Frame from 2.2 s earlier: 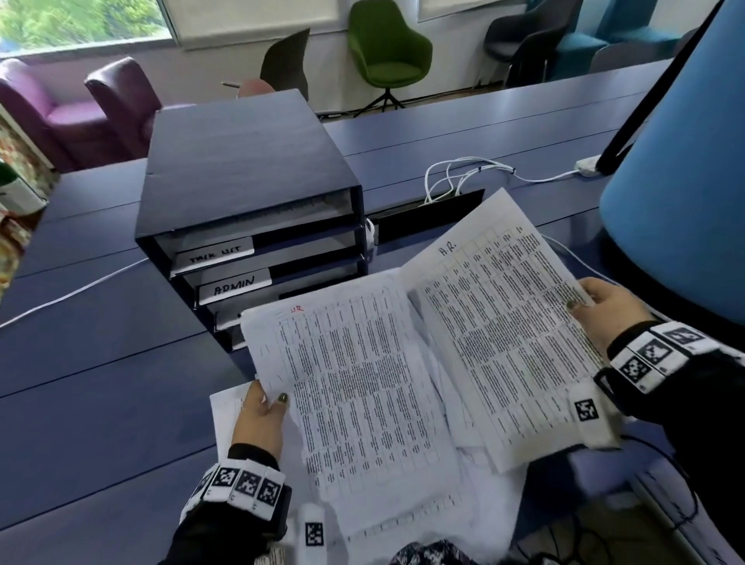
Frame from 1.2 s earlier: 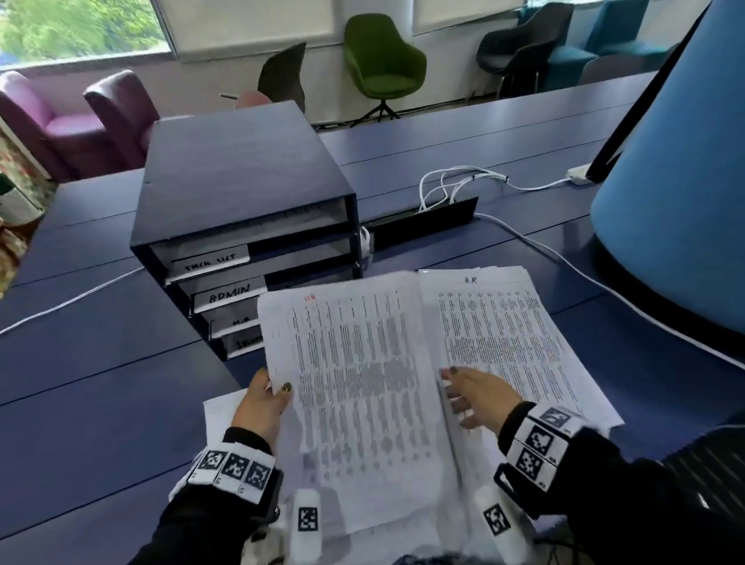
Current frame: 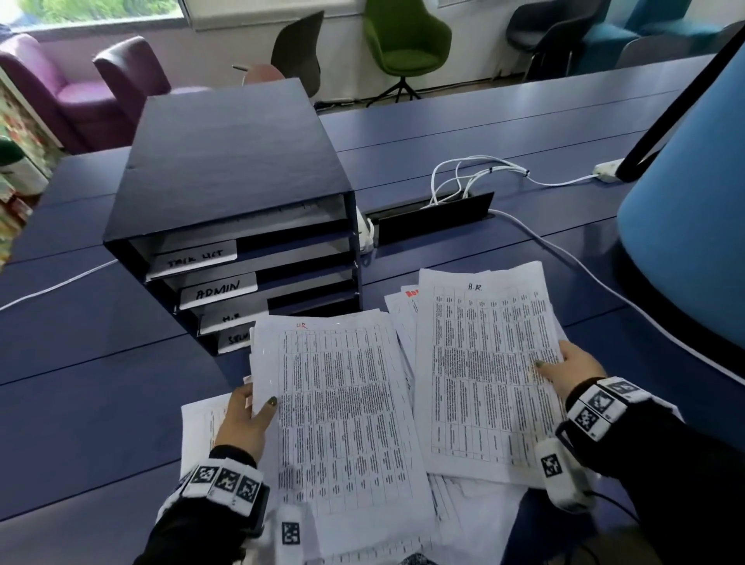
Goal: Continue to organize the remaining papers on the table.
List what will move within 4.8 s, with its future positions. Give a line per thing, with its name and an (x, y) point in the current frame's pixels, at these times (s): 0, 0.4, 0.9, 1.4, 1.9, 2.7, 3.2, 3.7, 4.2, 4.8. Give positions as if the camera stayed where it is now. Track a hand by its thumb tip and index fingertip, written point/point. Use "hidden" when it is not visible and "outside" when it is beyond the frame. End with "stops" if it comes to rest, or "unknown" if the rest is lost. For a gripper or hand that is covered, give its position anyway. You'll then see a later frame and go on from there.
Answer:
stack of printed HR papers: (340, 425) (335, 416) (348, 387) (359, 391) (338, 418) (352, 421) (361, 392) (335, 238) (380, 257) (466, 281)
printed sheet marked HR in black: (487, 373) (500, 366) (510, 351) hidden hidden hidden hidden hidden hidden hidden
printed sheets marked ADMIN in red: hidden hidden hidden (525, 365) (470, 357) (455, 358) (467, 409) stops
left hand: (274, 397)/(264, 387) (265, 390)/(258, 378) (278, 350)/(273, 334) (289, 367)/(287, 340) (272, 391)/(266, 382) (296, 397)/(285, 377) (311, 374)/(295, 343) (268, 284)/(234, 248) (338, 305)/(304, 261) (321, 329)/(316, 295)
right hand: (539, 363)/(543, 357) (560, 362)/(554, 357) (525, 353)/(516, 328) (450, 403)/(444, 371) (515, 383)/(516, 369) (503, 388)/(510, 372) (472, 353)/(469, 353) (491, 351)/(466, 361) (499, 357)/(483, 344) (615, 319)/(619, 290)

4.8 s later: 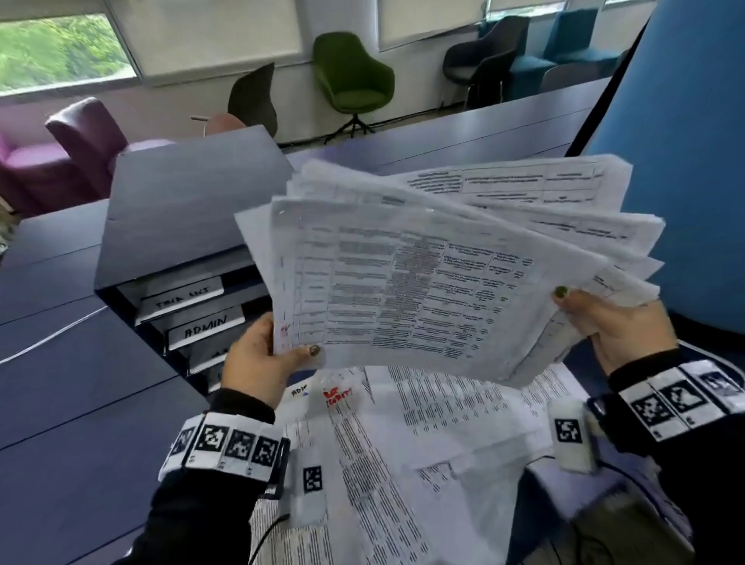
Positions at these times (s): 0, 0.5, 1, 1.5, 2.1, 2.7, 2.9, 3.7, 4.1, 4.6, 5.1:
stack of printed HR papers: (436, 280) (439, 354) (436, 352) (390, 355) (338, 462) (337, 475) (340, 471) (275, 448) stops
printed sheets marked ADMIN in red: (454, 396) (454, 396) (454, 396) (454, 396) (454, 396) (437, 371) (439, 374) (504, 392) (520, 385) (539, 380) (561, 374)
printed sheet marked HR in red: hidden hidden hidden hidden hidden hidden hidden (416, 329) (420, 344) (433, 362) (442, 356)
left hand: (313, 347)/(305, 316) (346, 369)/(326, 364) (351, 376)/(337, 369) (287, 332)/(272, 311) (281, 376)/(287, 342) (323, 411)/(336, 381) (330, 410)/(335, 376) (381, 387)/(382, 360) (425, 381)/(420, 359) (424, 366)/(408, 351) (438, 367)/(426, 352)
right hand: (563, 297)/(564, 274) (547, 332)/(537, 302) (520, 368)/(515, 340) (485, 339)/(493, 322) (451, 435)/(452, 432) (488, 380)/(506, 389) (492, 385)/(511, 374) (566, 397)/(577, 397) (561, 369)/(576, 348) (574, 361)/(580, 358) (605, 350)/(609, 346)

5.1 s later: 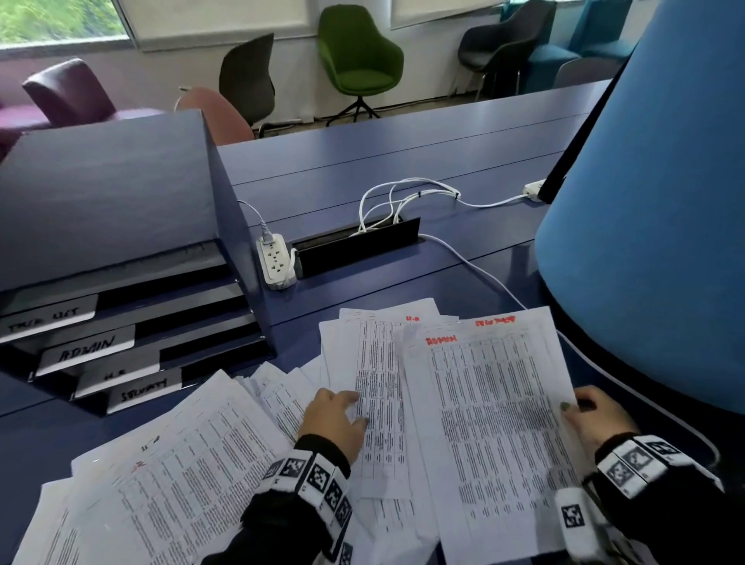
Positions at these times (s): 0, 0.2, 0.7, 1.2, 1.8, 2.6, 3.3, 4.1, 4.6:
printed sheets marked ADMIN in red: (495, 437) (480, 435) (518, 431) (509, 460) (465, 451) (473, 448) (474, 453) (465, 453) (469, 468)
printed sheet marked HR in red: (370, 396) (359, 373) (350, 369) (351, 365) (351, 365) (358, 390) (363, 395) (352, 280) (343, 320)
left hand: (365, 409)/(357, 387) (370, 407)/(368, 381) (368, 406)/(364, 387) (399, 414)/(395, 422) (374, 433)/(386, 412) (352, 407)/(331, 386) (356, 416)/(355, 378) (299, 317)/(304, 298) (290, 359)/(283, 335)
right hand: (559, 403)/(564, 399) (546, 404)/(548, 398) (578, 414)/(575, 404) (574, 423)/(564, 414) (505, 411)/(509, 406) (517, 413)/(519, 405) (519, 414)/(520, 405) (511, 415)/(519, 404) (430, 349)/(431, 342)

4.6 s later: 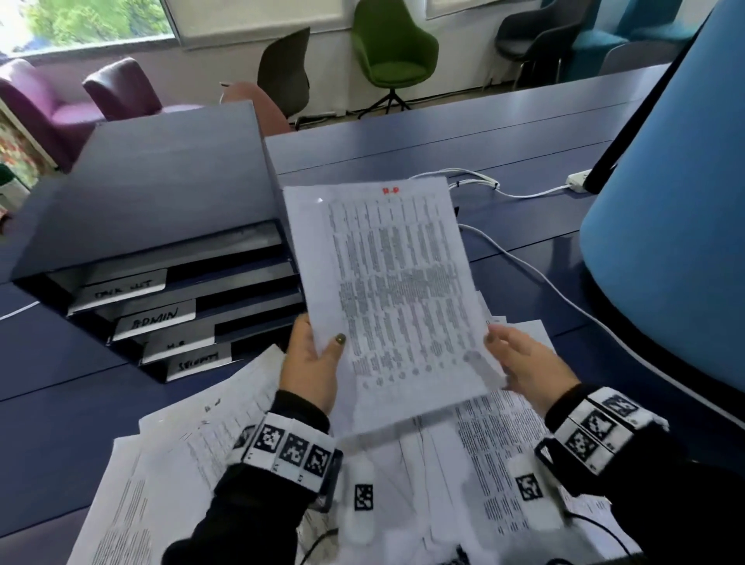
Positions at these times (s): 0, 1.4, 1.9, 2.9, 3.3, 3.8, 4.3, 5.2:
stack of printed HR papers: (209, 448) (282, 476) (277, 475) (281, 483) (262, 494) (232, 507) (198, 521) (185, 413)
printed sheets marked ADMIN in red: (512, 448) (490, 434) (465, 429) (310, 486) stops
printed sheet marked HR in black: (435, 326) (435, 326) (409, 349) (469, 328) (374, 328) (313, 420) (346, 427) (489, 334)
left hand: (339, 335)/(333, 313) (215, 440)/(186, 420) (218, 439)/(181, 422) (209, 439)/(172, 412) (219, 436)/(214, 420) unknown
right hand: (475, 331)/(474, 327) (393, 418)/(413, 389) (398, 418)/(403, 382) (438, 339)/(456, 297) (331, 391)/(318, 405) (312, 431)/(341, 363) (379, 392)/(388, 380) (509, 391)/(511, 381)

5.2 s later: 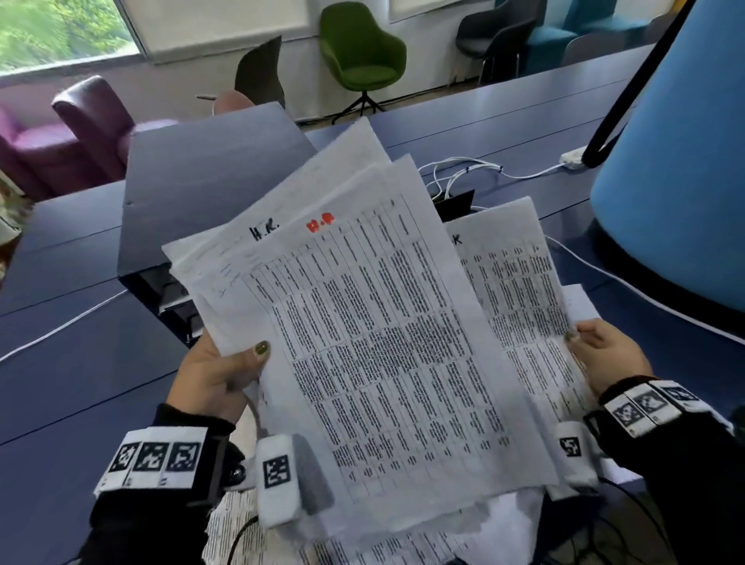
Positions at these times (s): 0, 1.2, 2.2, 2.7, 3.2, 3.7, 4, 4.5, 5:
stack of printed HR papers: (378, 350) (366, 444) (365, 442) (367, 437) (368, 440) (385, 442) (396, 437) (388, 431) (385, 430)
printed sheets marked SECURITY in red: hidden (448, 325) (454, 321) (514, 246) (544, 355) (521, 368) (522, 366) (551, 382) (533, 389)
left hand: (272, 349)/(266, 304) (290, 412)/(278, 390) (290, 412)/(276, 391) (291, 413)/(276, 393) (294, 412)/(278, 392) (307, 410)/(296, 389) (324, 398)/(312, 375) (316, 402)/(305, 380) (313, 409)/(303, 387)
right hand: (568, 338)/(567, 329) (440, 387)/(459, 357) (493, 351)/(482, 349) (577, 252)/(568, 239) (484, 403)/(493, 384) (548, 383)/(585, 353) (574, 386)/(574, 360) (604, 380)/(608, 362) (548, 389)/(578, 373)

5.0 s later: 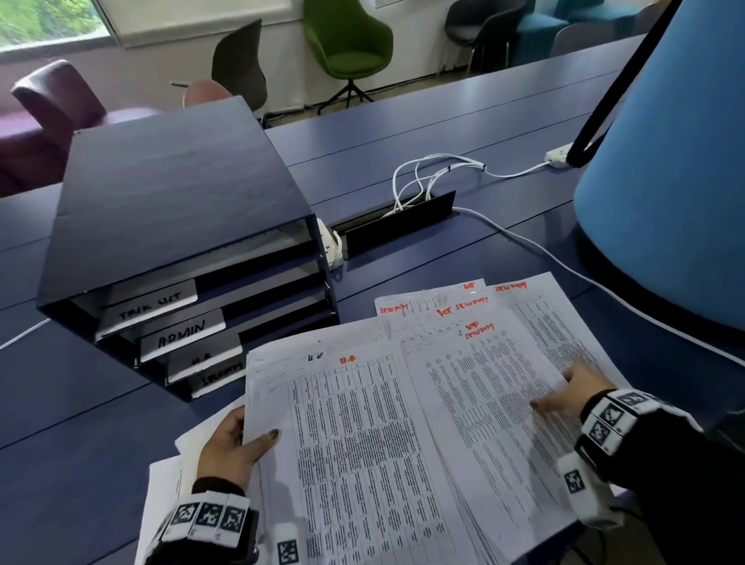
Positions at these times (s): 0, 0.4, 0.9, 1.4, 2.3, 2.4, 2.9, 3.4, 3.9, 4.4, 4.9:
stack of printed HR papers: (355, 454) (354, 457) (356, 444) (314, 252) (378, 362) (390, 382) (451, 408) (475, 400) (470, 396) (468, 399) (478, 396)
printed sheets marked SECURITY in red: (506, 419) (515, 405) (621, 513) stops
printed sheet marked HR in black: hidden hidden hidden outside outside outside (317, 546) (328, 549) (330, 544) (341, 558) (381, 559)
left hand: (278, 433)/(267, 410) (274, 433)/(251, 396) (268, 402)/(260, 376) (197, 303)/(164, 264) (237, 425)/(226, 404) (248, 436)/(240, 406) (221, 467)/(200, 456) (214, 487)/(171, 462) (252, 476)/(196, 458) (237, 461)/(228, 447) (297, 454)/(303, 443)
right hand: (526, 407)/(558, 388) (571, 363)/(575, 345) (414, 410)/(422, 394) (452, 405)/(421, 388) (490, 369)/(494, 352) (479, 396)/(490, 379) (529, 448)/(529, 443) (531, 466)/(542, 478) (542, 465)/(556, 474) (530, 472)/(543, 495) (548, 450)/(541, 469)

